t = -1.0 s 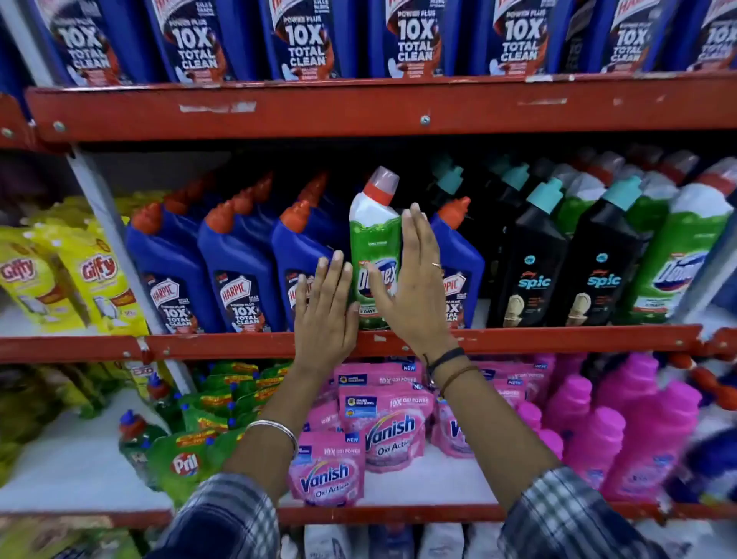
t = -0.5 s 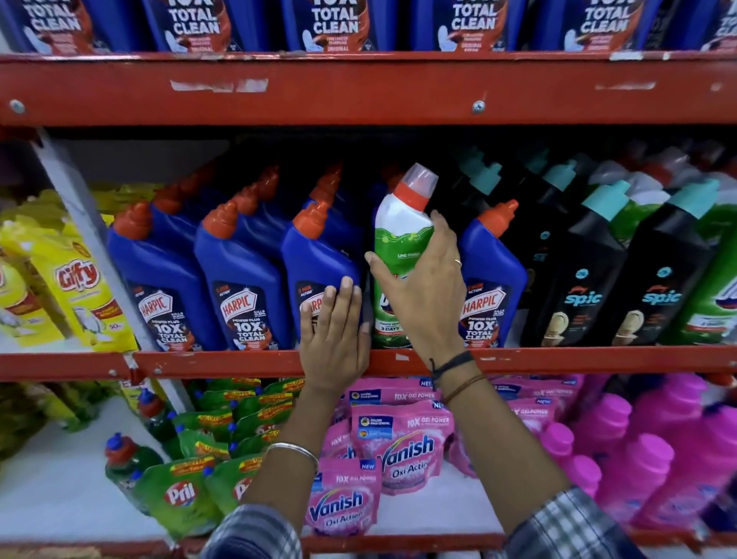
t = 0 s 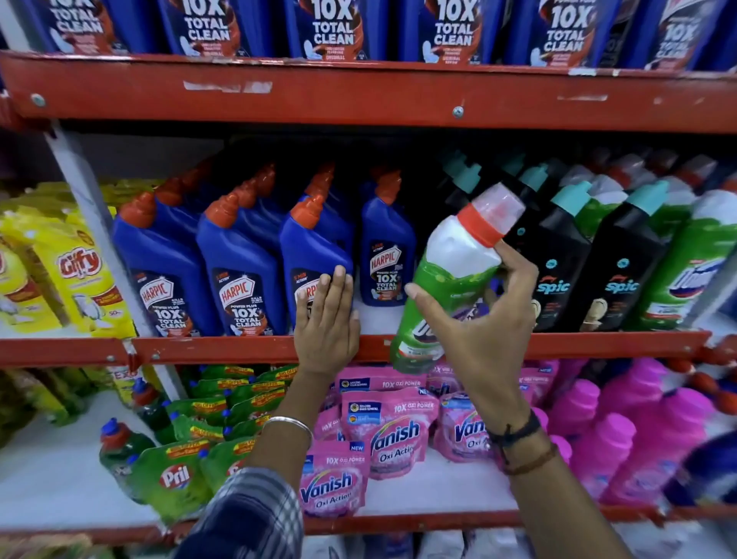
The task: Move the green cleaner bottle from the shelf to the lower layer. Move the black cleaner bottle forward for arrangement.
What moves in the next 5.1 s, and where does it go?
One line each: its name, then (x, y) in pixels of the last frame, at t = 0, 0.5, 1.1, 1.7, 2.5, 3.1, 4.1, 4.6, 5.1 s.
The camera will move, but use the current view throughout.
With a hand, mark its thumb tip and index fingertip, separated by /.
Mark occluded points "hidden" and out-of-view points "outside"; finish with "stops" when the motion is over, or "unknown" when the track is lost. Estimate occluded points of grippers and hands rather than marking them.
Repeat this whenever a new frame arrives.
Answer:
green Domex cleaner bottle: (451, 282) (463, 427) (435, 449) (434, 459) stops
blue Harpic cleaner bottle: (467, 270) (467, 270) (467, 270) (467, 270) (406, 267) (393, 272) stops
black Spic cleaner bottle: (622, 265) (622, 265) (622, 265) (622, 265) (622, 265) (622, 265) (625, 267) (669, 278) (492, 256)
right hand: (414, 285)/(489, 243) (437, 426)/(484, 398) (412, 449)/(449, 420) (450, 323)/(503, 303) (372, 298)/(445, 267) (370, 301)/(435, 278) (579, 287)/(656, 272) (599, 287)/(702, 282) (452, 271)/(529, 243)

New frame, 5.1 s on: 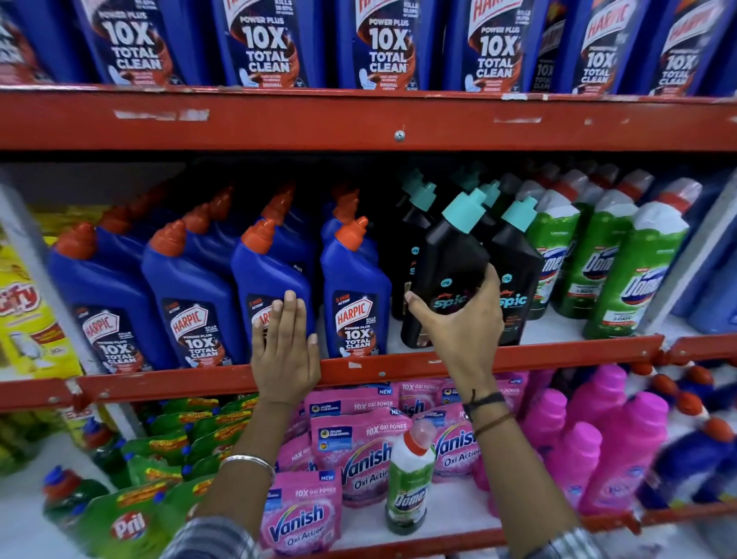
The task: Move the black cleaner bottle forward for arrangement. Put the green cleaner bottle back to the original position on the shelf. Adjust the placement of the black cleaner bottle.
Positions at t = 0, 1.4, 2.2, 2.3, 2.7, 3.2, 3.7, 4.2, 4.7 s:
green Domex cleaner bottle: (410, 479) (411, 474) (514, 371) (543, 339) (621, 246) (587, 260) (584, 264) (614, 264) (614, 264)
black Spic cleaner bottle: (448, 274) (433, 282) stops
left hand: (309, 331)/(293, 295) (307, 330)/(289, 298) (310, 327)/(289, 295) (310, 327)/(289, 295) (310, 329)/(293, 296) (310, 330)/(292, 296) (310, 329)/(292, 296) (321, 297)/(304, 266) (355, 242)/(341, 215)
right hand: (409, 291)/(483, 260) (384, 502)/(422, 470) (475, 405)/(521, 379) (497, 372)/(548, 350) (572, 268)/(632, 258) (552, 276)/(595, 265) (548, 284)/(600, 268) (527, 238)/(530, 229) (430, 216)/(444, 199)

